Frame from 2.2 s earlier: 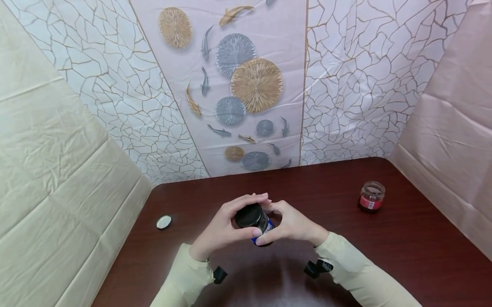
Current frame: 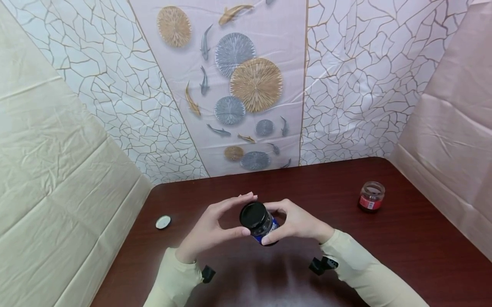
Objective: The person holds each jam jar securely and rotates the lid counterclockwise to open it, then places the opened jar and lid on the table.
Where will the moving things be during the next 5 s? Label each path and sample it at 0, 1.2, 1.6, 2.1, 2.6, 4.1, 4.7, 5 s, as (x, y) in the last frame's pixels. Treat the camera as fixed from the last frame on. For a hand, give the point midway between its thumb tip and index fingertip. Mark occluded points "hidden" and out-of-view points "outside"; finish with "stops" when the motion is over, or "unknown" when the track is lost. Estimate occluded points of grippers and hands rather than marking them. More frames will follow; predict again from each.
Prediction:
left hand: (257, 214) (271, 213) (267, 217) (263, 214) (258, 214) (261, 218) (269, 219) (266, 220)

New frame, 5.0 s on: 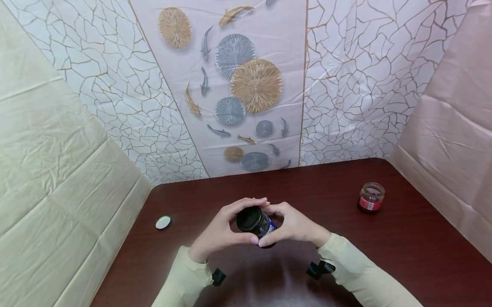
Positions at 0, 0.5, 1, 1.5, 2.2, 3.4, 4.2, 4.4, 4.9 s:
glass jam jar with blue label: (262, 229) (263, 228) (265, 227) (263, 230) (264, 230) (264, 227) (263, 223) (264, 223) (267, 218)
black jar lid with white underside: (249, 218) (252, 217) (254, 216) (252, 218) (252, 218) (243, 211) (232, 203) (230, 202) (225, 201)
left hand: (266, 220) (260, 216) (257, 215) (258, 218) (264, 218) (255, 210) (245, 201) (243, 201) (237, 200)
right hand: (258, 227) (259, 224) (261, 222) (259, 227) (261, 228) (261, 225) (262, 224) (263, 223) (267, 218)

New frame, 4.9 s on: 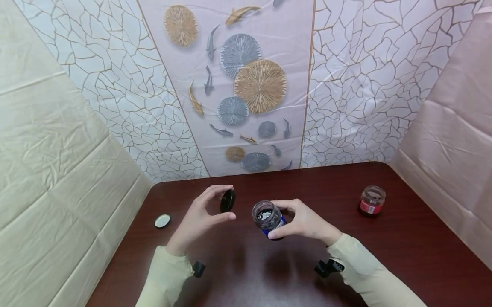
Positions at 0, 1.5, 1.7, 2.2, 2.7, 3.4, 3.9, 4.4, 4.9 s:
glass jam jar with blue label: (269, 219) (304, 196) (307, 193) (314, 189) (318, 185) (322, 181) (322, 180) (323, 181) (324, 184)
black jar lid with white underside: (228, 201) (217, 202) (218, 202) (217, 204) stops
left hand: (239, 200) (229, 201) (229, 201) (228, 203) stops
right hand: (269, 219) (304, 195) (307, 192) (313, 186) (317, 181) (321, 176) (323, 176) (323, 176) (325, 179)

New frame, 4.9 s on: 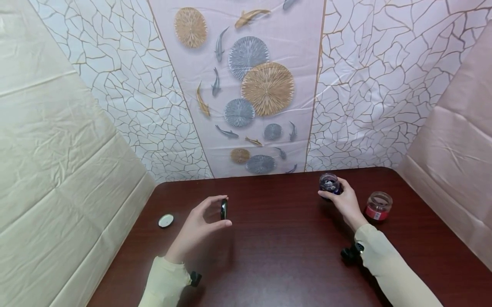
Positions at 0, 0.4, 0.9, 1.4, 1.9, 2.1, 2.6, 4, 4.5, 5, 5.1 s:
glass jam jar with blue label: (330, 188) (331, 188) (331, 190) (332, 191) (331, 192) (331, 193) (331, 194) (336, 196) stops
right hand: (331, 183) (332, 185) (332, 186) (332, 187) (332, 188) (332, 189) (332, 190) (336, 192) stops

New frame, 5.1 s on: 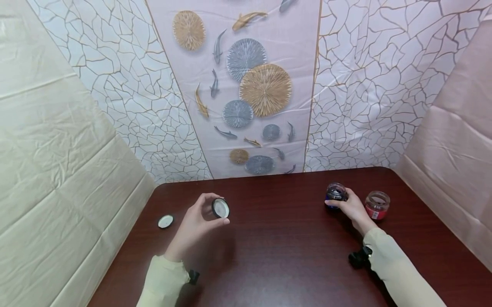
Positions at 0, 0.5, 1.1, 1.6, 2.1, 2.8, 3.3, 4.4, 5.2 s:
black jar lid with white underside: (221, 208) (212, 200) (201, 193) (198, 194) (196, 197) (193, 200) (193, 204) (191, 208) (189, 211)
left hand: (230, 208) (221, 198) (210, 191) (206, 192) (203, 194) (201, 196) (202, 201) (201, 207) (197, 214)

